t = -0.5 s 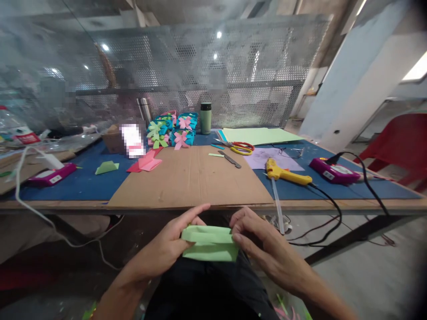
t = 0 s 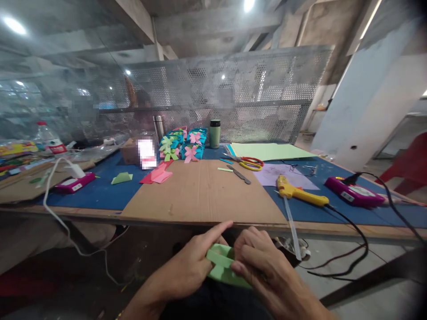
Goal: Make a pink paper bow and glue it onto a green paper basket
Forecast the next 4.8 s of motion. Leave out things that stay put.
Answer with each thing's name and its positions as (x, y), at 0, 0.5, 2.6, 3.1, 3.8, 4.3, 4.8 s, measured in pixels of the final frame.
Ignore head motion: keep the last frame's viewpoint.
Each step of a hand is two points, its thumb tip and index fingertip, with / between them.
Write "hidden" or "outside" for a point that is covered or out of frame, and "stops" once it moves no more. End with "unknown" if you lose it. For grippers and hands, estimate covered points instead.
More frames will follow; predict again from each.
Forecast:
green paper basket: (225, 265) (227, 273) (242, 244) (246, 223) (210, 166) (206, 172) (206, 172)
left hand: (222, 256)/(234, 223) (226, 268)/(232, 221) (221, 239)/(220, 236) (224, 222)/(221, 218) (202, 163)/(204, 164) unknown
right hand: (231, 260)/(242, 277) (221, 258)/(221, 272) unknown

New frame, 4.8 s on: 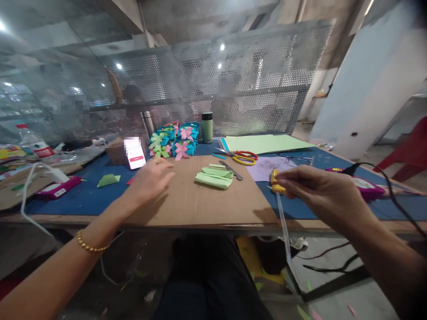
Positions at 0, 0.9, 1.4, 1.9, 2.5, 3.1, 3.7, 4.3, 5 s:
pink folded paper: (146, 174) (146, 174) (149, 173) (156, 173) (201, 205) (202, 193) (181, 194) (170, 216) (187, 243)
scissors with red and yellow handles: (241, 156) (241, 156) (241, 156) (241, 156) (241, 156) (241, 156) (235, 158) (258, 238) (230, 290)
yellow glue gun: (277, 182) (286, 185) hidden hidden (291, 181) stops
left hand: (171, 173)/(174, 169) (176, 171)/(178, 167) (149, 181)/(139, 166) (153, 177)/(151, 176) (194, 198)/(199, 207) (202, 195)/(204, 204) (184, 198)/(184, 198) (169, 218)/(168, 221) (187, 249)/(190, 249)

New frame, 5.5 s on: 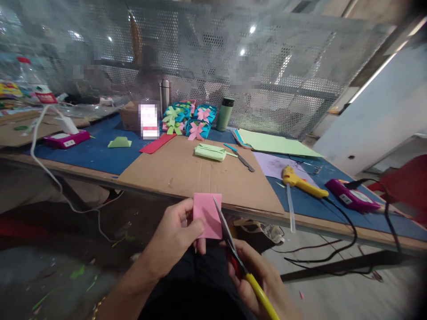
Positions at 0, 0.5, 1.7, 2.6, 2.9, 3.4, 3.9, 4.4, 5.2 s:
pink folded paper: (208, 216) (208, 216) (213, 218) (213, 218) (213, 218) (214, 219) (216, 227) (217, 229) (184, 204)
scissors with red and yellow handles: (240, 261) (240, 263) (244, 264) (243, 262) (244, 263) (248, 262) (249, 262) (253, 265) (245, 209)
left hand: (211, 218)/(214, 218) (210, 222)/(213, 220) (213, 225)/(216, 222) (213, 225)/(218, 219) (214, 224)/(220, 219) (214, 225)/(219, 223) (213, 235)/(225, 226) (213, 237)/(228, 224) (188, 205)/(186, 207)
right hand: (233, 285)/(223, 253) (234, 288)/(223, 253) (238, 287)/(225, 253) (236, 287)/(226, 252) (236, 283)/(227, 253) (238, 285)/(232, 252) (243, 289)/(231, 250) (246, 289)/(239, 259) (230, 207)/(227, 204)

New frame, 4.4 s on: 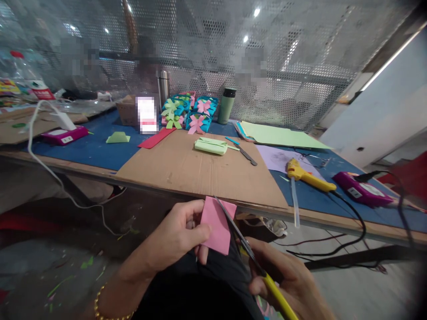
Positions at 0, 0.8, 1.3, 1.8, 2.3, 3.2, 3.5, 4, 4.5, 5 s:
pink folded paper: (217, 225) (183, 199) (173, 193) (193, 192) (184, 221) (188, 212) (197, 226) (205, 222) (208, 224) (209, 223)
scissors with red and yellow handles: (255, 261) (248, 205) (249, 147) (247, 153) stops
left hand: (213, 233)/(228, 220) (186, 200)/(185, 203) (175, 193)/(179, 197) (193, 198)/(198, 194) (188, 211)/(196, 206) (186, 196)/(194, 202) (194, 208)/(205, 211) (183, 218)/(189, 199) (193, 238)/(198, 210) (191, 227)/(199, 213)
right hand: (247, 286)/(240, 254) (231, 202)/(229, 199) (246, 142)/(250, 138) (201, 181)/(205, 197) (202, 205)/(199, 214) (256, 262)/(245, 243) (200, 221)/(201, 235) (209, 219)/(212, 229) (213, 218)/(219, 238) (215, 220)/(217, 236)

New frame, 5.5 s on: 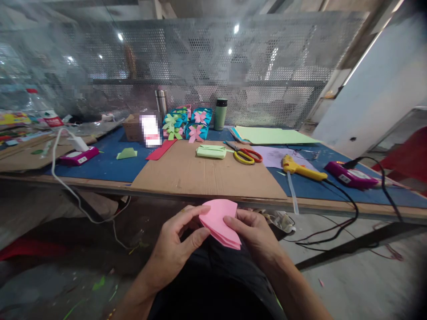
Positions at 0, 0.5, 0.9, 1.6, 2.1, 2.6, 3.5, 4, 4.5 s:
pink folded paper: (221, 221) (216, 226) (215, 228) (194, 214) (195, 211) (197, 210) (175, 195) (150, 191) (154, 192)
scissors with red and yellow handles: (244, 155) (244, 155) (244, 155) (244, 155) (244, 155) (244, 155) (241, 154) (237, 181) (229, 247)
left hand: (210, 228)/(212, 210) (204, 229)/(208, 207) (199, 223)/(208, 209) (201, 207)/(197, 207) (199, 206)/(192, 202) (198, 204)/(192, 198) (178, 189)/(174, 191) (152, 185)/(153, 186) (152, 187)/(150, 191)
right hand: (224, 216)/(225, 230) (220, 218)/(223, 231) (225, 217)/(219, 234) (214, 222)/(212, 234) (217, 219)/(223, 237) (216, 218)/(221, 233) (237, 154)/(239, 150) unknown

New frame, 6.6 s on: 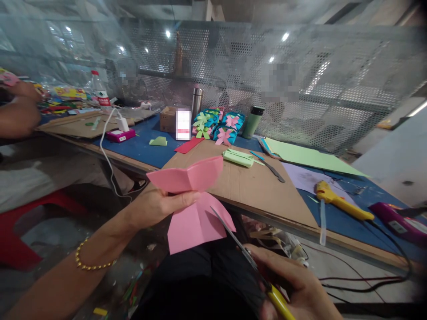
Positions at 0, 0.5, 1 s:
left hand: (201, 193)/(193, 201) (203, 201)/(203, 201) (209, 203)/(198, 211)
right hand: outside/(232, 253) (266, 319)/(235, 250) (265, 317)/(234, 250)

